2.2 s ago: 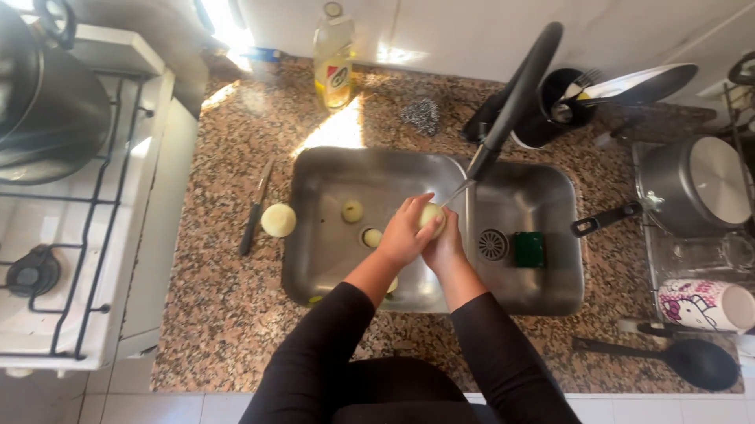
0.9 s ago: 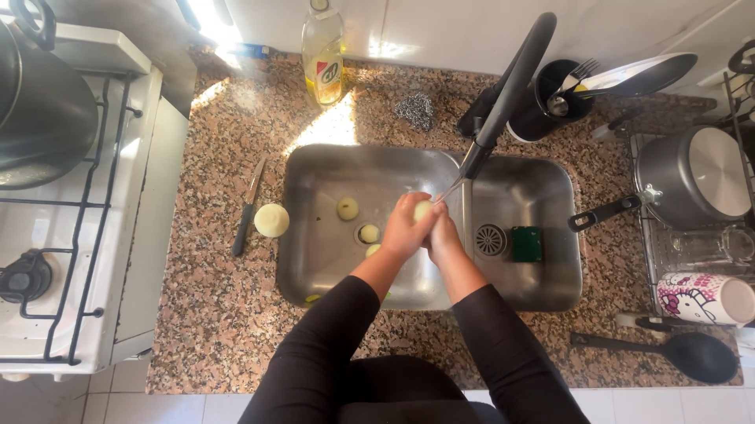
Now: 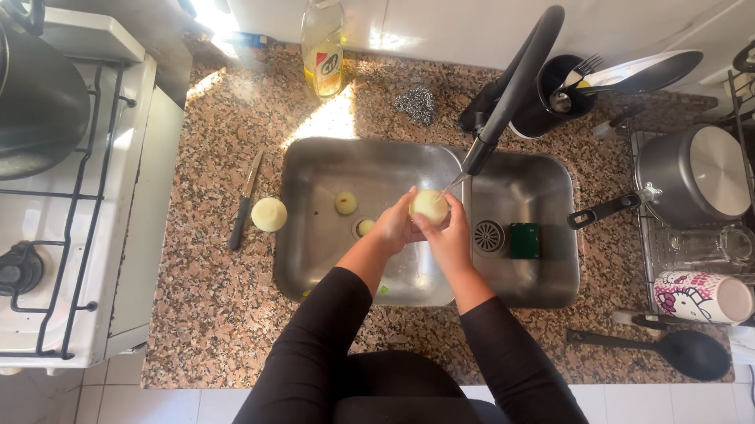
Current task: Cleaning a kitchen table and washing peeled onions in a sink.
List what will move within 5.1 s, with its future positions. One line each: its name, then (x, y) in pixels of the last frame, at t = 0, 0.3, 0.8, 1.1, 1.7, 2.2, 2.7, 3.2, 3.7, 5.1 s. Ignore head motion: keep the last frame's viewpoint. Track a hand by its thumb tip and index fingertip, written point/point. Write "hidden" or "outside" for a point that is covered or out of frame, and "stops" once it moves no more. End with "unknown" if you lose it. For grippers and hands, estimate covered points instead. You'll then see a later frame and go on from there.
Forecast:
large peeled onion: (429, 206) (435, 208) (414, 221) (374, 229) (261, 255) (251, 250) stops
medium peeled onion: hidden hidden hidden hidden (374, 256) (409, 220) (436, 212) (431, 210) (424, 211) (292, 262)
left hand: (412, 189)/(437, 199) (435, 227)/(423, 196) (423, 233)/(409, 198) (379, 248)/(372, 211) (278, 268)/(243, 239) (323, 250)/(290, 218) (445, 216)/(439, 194) (424, 190)/(434, 198) (418, 189)/(427, 199) (311, 277)/(297, 246)
right hand: (417, 216)/(443, 194) (459, 203)/(435, 198) (406, 232)/(425, 209) (404, 222)/(392, 218) (388, 263)/(381, 234) (426, 205)/(409, 201) (448, 194)/(428, 197) (444, 194)/(424, 192) (441, 200)/(417, 203) (352, 224)/(342, 196)

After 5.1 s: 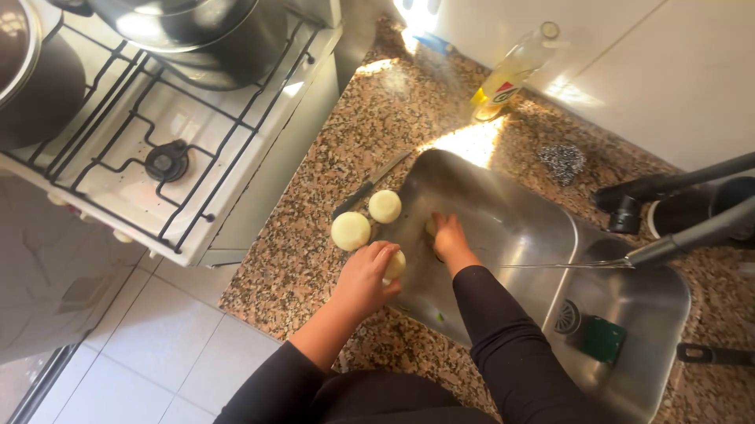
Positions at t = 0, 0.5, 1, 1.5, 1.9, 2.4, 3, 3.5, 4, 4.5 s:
medium peeled onion: (393, 264) (353, 276) (344, 279) stops
peeled onion with dark root spot: (433, 226) (435, 244) (505, 264) (519, 258) (520, 258) (522, 259) (523, 259) (513, 270) (467, 265) (410, 275)
left hand: (395, 282)/(397, 248) (362, 295)/(357, 260) (380, 292)/(353, 261) (529, 269)/(518, 245) (541, 253)/(536, 252) (556, 258)/(544, 260) (518, 242)/(521, 247) (521, 258)/(517, 257) (476, 282)/(474, 253) (413, 292)/(420, 261)
right hand: (431, 243)/(433, 212) (426, 252)/(446, 233) (522, 259)/(508, 252) (536, 244)/(518, 238) (548, 246)/(515, 238) (556, 252)/(520, 261) (523, 256)/(524, 251) (499, 276)/(526, 262) (452, 296)/(456, 276) (445, 266)/(441, 254)

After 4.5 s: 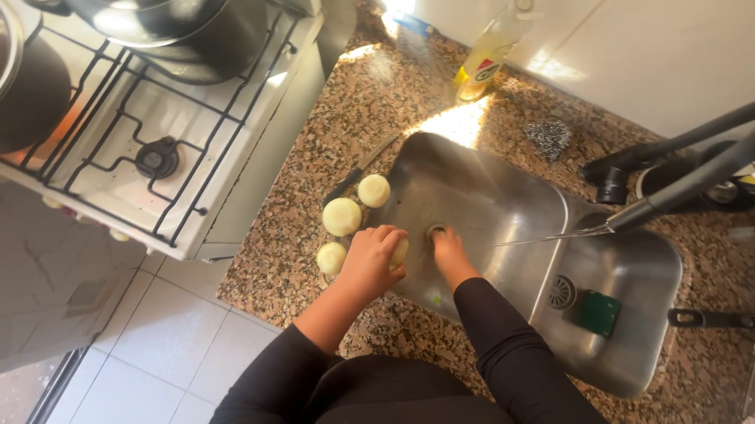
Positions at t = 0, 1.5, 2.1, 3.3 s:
peeled onion with dark root spot: (396, 250) hidden (346, 282) (346, 282)
small peeled onion: (438, 236) (510, 240) (509, 236) (487, 251)
left hand: (400, 265)/(405, 234) (400, 281)/(393, 247) (497, 244)/(485, 228) (493, 254)/(485, 226)
right hand: (437, 244)/(432, 233) (518, 228)/(517, 224) (526, 226)/(517, 217) (546, 207)/(552, 198)

